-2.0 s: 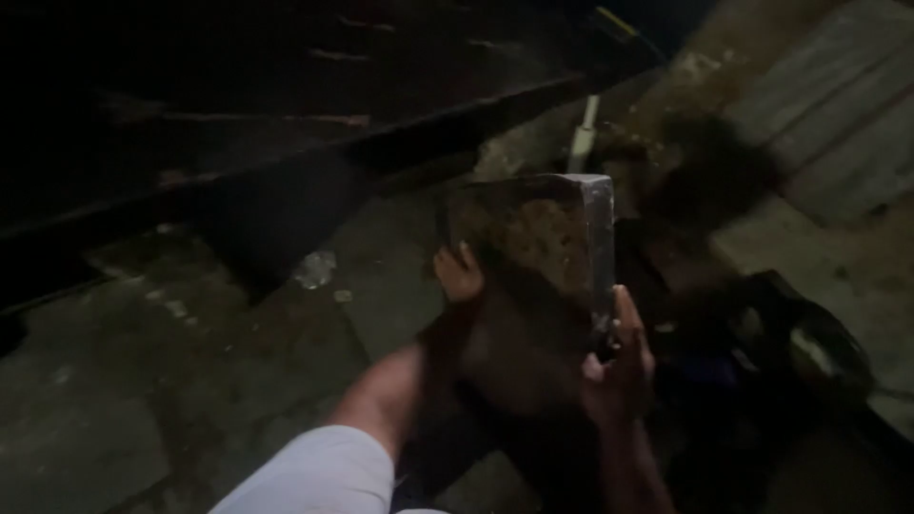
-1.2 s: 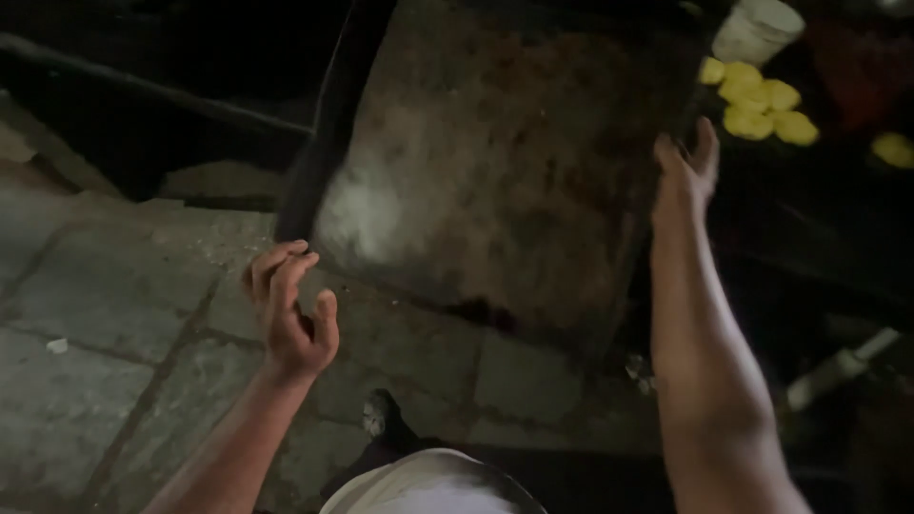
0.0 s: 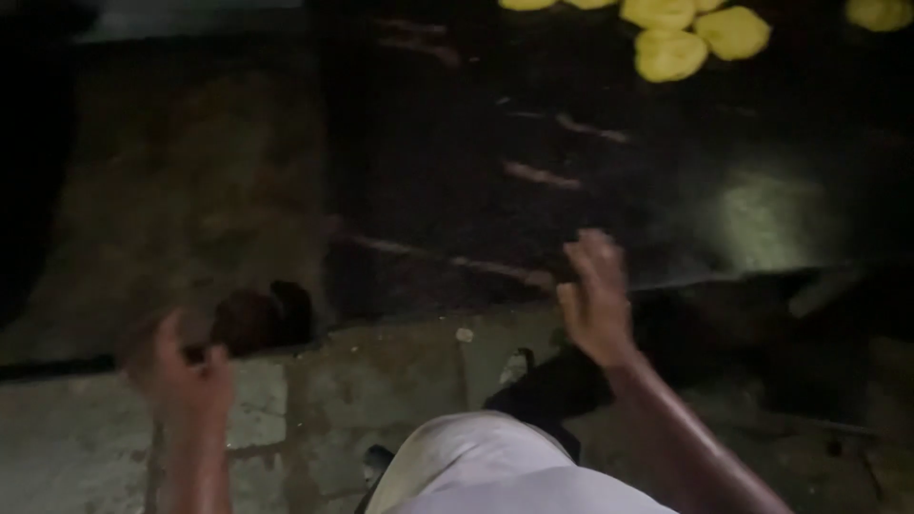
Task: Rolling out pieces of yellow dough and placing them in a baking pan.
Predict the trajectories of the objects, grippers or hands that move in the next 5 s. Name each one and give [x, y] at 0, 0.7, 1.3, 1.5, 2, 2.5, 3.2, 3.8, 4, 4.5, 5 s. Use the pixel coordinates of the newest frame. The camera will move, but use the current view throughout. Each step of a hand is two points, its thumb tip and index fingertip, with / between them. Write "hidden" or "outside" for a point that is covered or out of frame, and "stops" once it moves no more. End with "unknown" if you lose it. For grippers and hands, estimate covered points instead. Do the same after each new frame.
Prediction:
piece of yellow dough: [670, 54] [660, 32] [717, 189] [809, 54] [492, 216] [523, 212] [516, 216] [507, 176] [518, 202] [502, 174] [503, 179]
left hand: [224, 343]/[192, 318] [481, 229]/[446, 191] [473, 116]/[425, 95] [642, 315]/[657, 289] [431, 282]/[428, 248] [521, 135]/[494, 79] [505, 270]/[504, 245] [496, 162]/[490, 152] [498, 208]/[504, 186] [514, 196]/[483, 168] [489, 130]/[457, 114]
right hand: [568, 283]/[575, 248] [614, 59]/[631, 10] [672, 181]/[693, 172] [610, 230]/[633, 188] [499, 254]/[504, 221] [486, 159]/[462, 151] [554, 264]/[546, 258] [515, 160]/[505, 143] [527, 209]/[514, 188] [526, 204]/[508, 181] [491, 134]/[488, 95]

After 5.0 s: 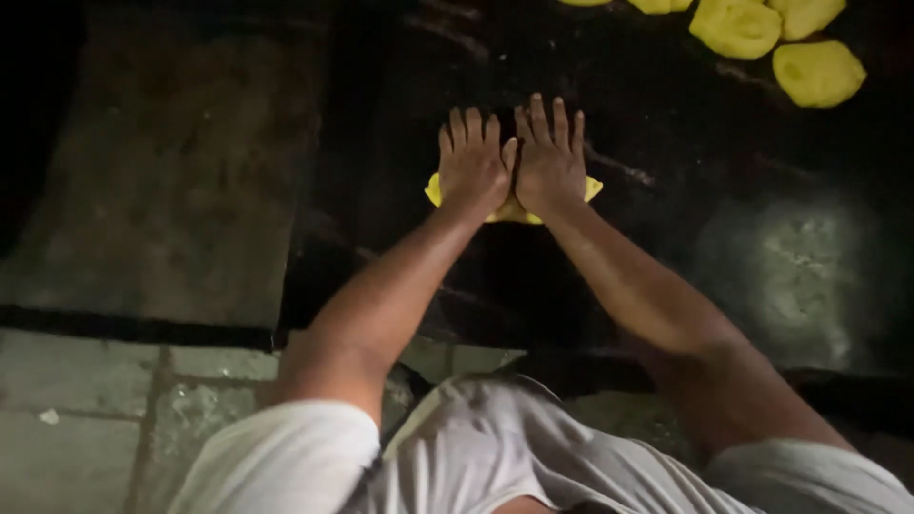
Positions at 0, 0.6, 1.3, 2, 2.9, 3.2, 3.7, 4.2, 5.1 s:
piece of yellow dough: [514, 200] [514, 191] [498, 192] [492, 190] [495, 188] [499, 207] [499, 202] [498, 228] [502, 176]
left hand: [516, 142]/[489, 114] [466, 189]/[451, 173] [477, 179]/[481, 164] [476, 143]/[475, 113] [504, 262]/[486, 199] [510, 148]/[496, 161] [497, 138]/[497, 134] [499, 288]/[482, 246] [511, 148]/[488, 116]
right hand: [518, 147]/[527, 103] [564, 180]/[582, 168] [511, 177]/[507, 162] [493, 145]/[496, 121] [506, 265]/[503, 203] [509, 176]/[524, 166] [507, 151]/[510, 145] [514, 274]/[517, 232] [525, 174]/[511, 129]

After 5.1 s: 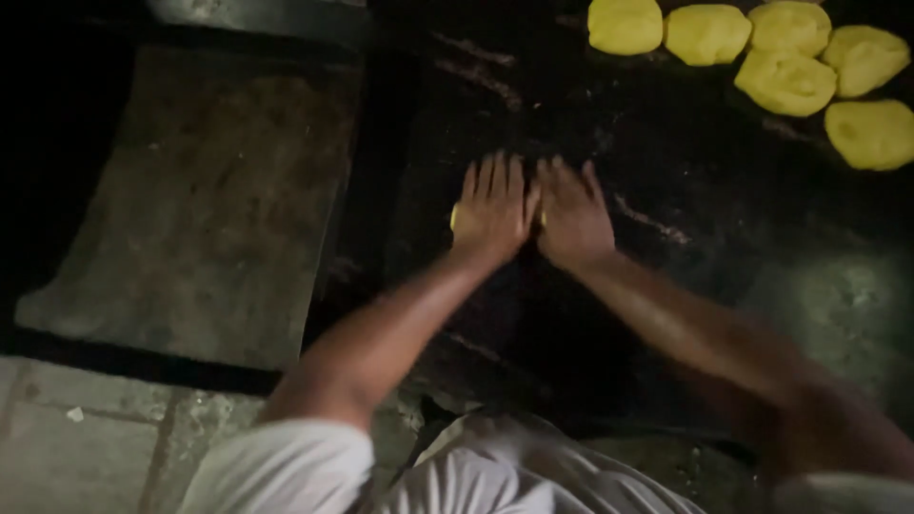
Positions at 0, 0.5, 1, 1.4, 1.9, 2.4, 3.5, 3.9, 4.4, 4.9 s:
piece of yellow dough: [526, 218] [522, 210] [511, 258] [493, 341] [489, 254] [472, 351] [326, 354] [203, 331] [199, 334] [244, 315]
left hand: [535, 191]/[513, 158] [501, 225]/[494, 173] [450, 264]/[444, 244] [473, 375]/[463, 311] [483, 210]/[465, 199] [391, 314]/[419, 228] [259, 331]/[247, 322] [163, 314]/[157, 309] [264, 370]/[265, 356] [220, 329]/[205, 322]
right hand: [549, 217]/[536, 171] [550, 238]/[544, 182] [566, 272]/[565, 236] [525, 351]/[518, 306] [500, 206]/[506, 181] [632, 298]/[565, 235] [391, 338]/[391, 321] [251, 341]/[252, 332] [492, 319]/[496, 313] [642, 321]/[639, 321]

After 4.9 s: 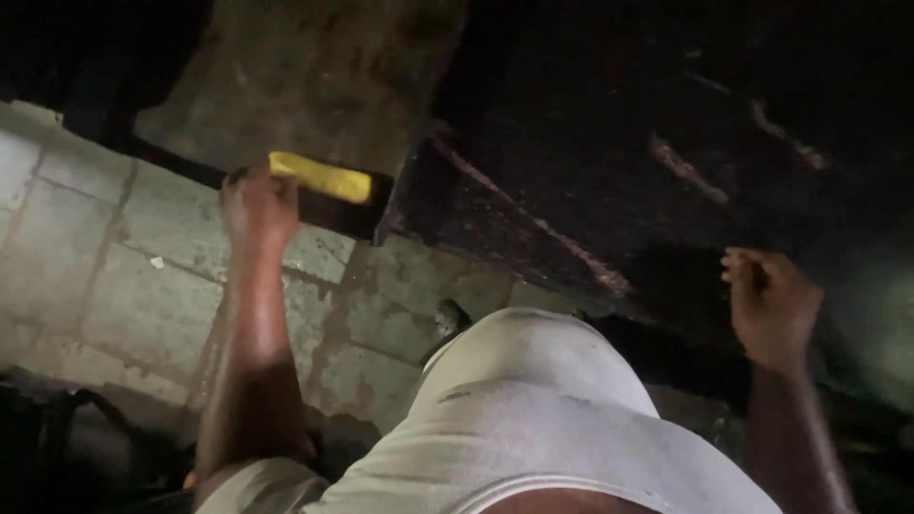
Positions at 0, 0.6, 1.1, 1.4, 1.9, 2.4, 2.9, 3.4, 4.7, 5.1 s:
piece of yellow dough: hidden outside outside outside [809, 171] [692, 247] [660, 236] [637, 237] [630, 197] [654, 220]
left hand: [296, 185]/[283, 175] [576, 175]/[547, 125] [579, 176]/[558, 127] [585, 192]/[564, 141] [581, 195]/[561, 144] [579, 189]/[559, 145] [584, 185]/[570, 146] [558, 175]/[546, 134] [658, 221]/[652, 166] [640, 222]/[657, 189]
right hand: [739, 260]/[734, 261] outside unknown

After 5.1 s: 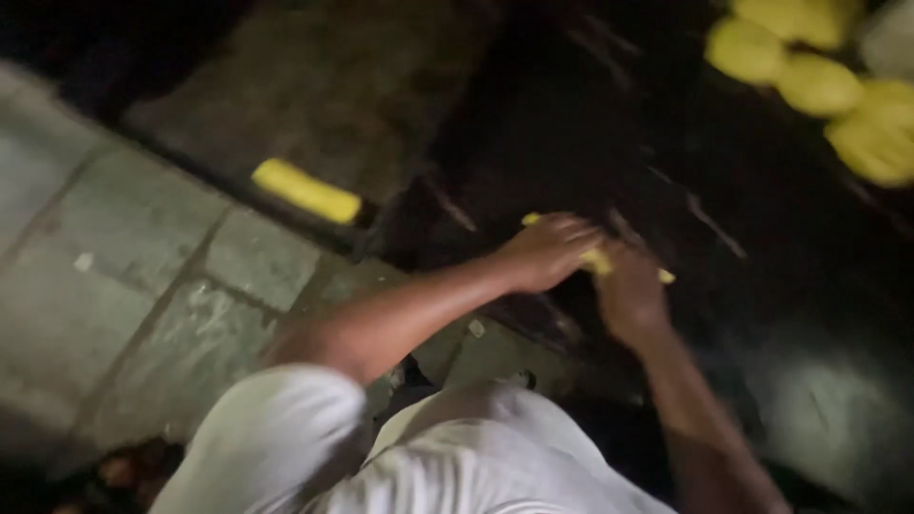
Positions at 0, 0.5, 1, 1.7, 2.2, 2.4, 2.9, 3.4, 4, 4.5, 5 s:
piece of yellow dough: [597, 257] [621, 196] [621, 225] [598, 217] [603, 228] [592, 228] [591, 238] [601, 236] [600, 225] [596, 233] [589, 227]
left hand: [586, 256]/[602, 232] [603, 235]/[626, 181] [669, 124]/[653, 84] [558, 199]/[531, 194] [530, 183]/[529, 170] [587, 208]/[584, 198] [600, 176]/[610, 132] [605, 219]/[593, 225] [577, 291]/[586, 234] [630, 173]/[616, 155] [587, 229]/[589, 200]
right hand: [610, 265]/[608, 241] [628, 235]/[621, 202] [668, 162]/[665, 137] [656, 214]/[672, 216] [688, 242]/[705, 230] [606, 228]/[619, 207] [617, 177]/[638, 148] [610, 234]/[620, 246] [578, 302]/[599, 246] [628, 190]/[634, 175] [601, 237]/[618, 214]

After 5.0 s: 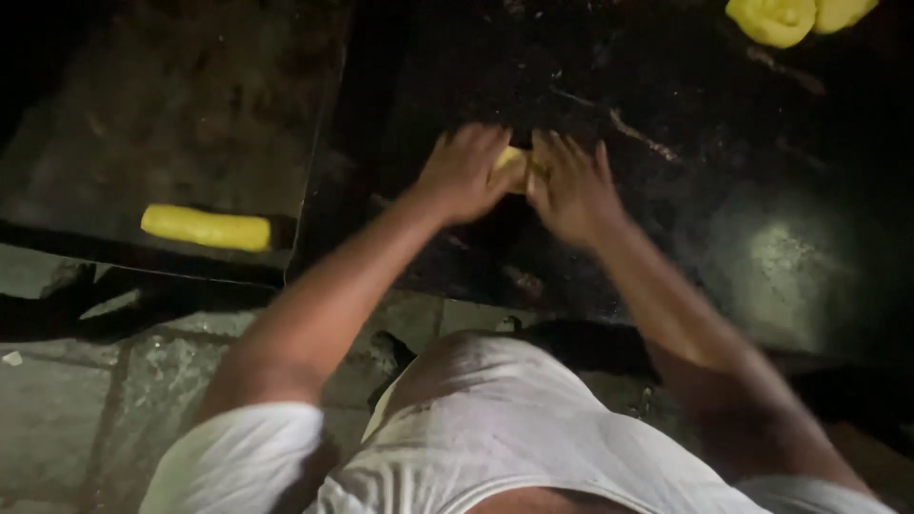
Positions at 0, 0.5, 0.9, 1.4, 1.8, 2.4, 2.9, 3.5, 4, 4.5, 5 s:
piece of yellow dough: [516, 168] [522, 141] [526, 121] [531, 97] [553, 145] [534, 141] [590, 141] [644, 47] [634, 62] [556, 60] outside
left hand: [514, 171]/[510, 139] [545, 180]/[535, 143] [551, 151]/[523, 119] [553, 85]/[532, 47] [525, 113]/[519, 65] [464, 125]/[459, 117] [524, 126]/[522, 110] [543, 58]/[543, 43] [564, 55]/[562, 41] [621, 116]/[605, 98] [553, 95]/[525, 56]
right hand: [530, 175]/[542, 145] [537, 188]/[538, 144] [544, 155]/[541, 115] [533, 91]/[546, 40] [587, 127]/[565, 88] [610, 124]/[599, 120] [618, 157]/[629, 133] [672, 87]/[675, 75] [660, 111]/[658, 93] [727, 219]/[718, 216] [640, 181]/[648, 172]

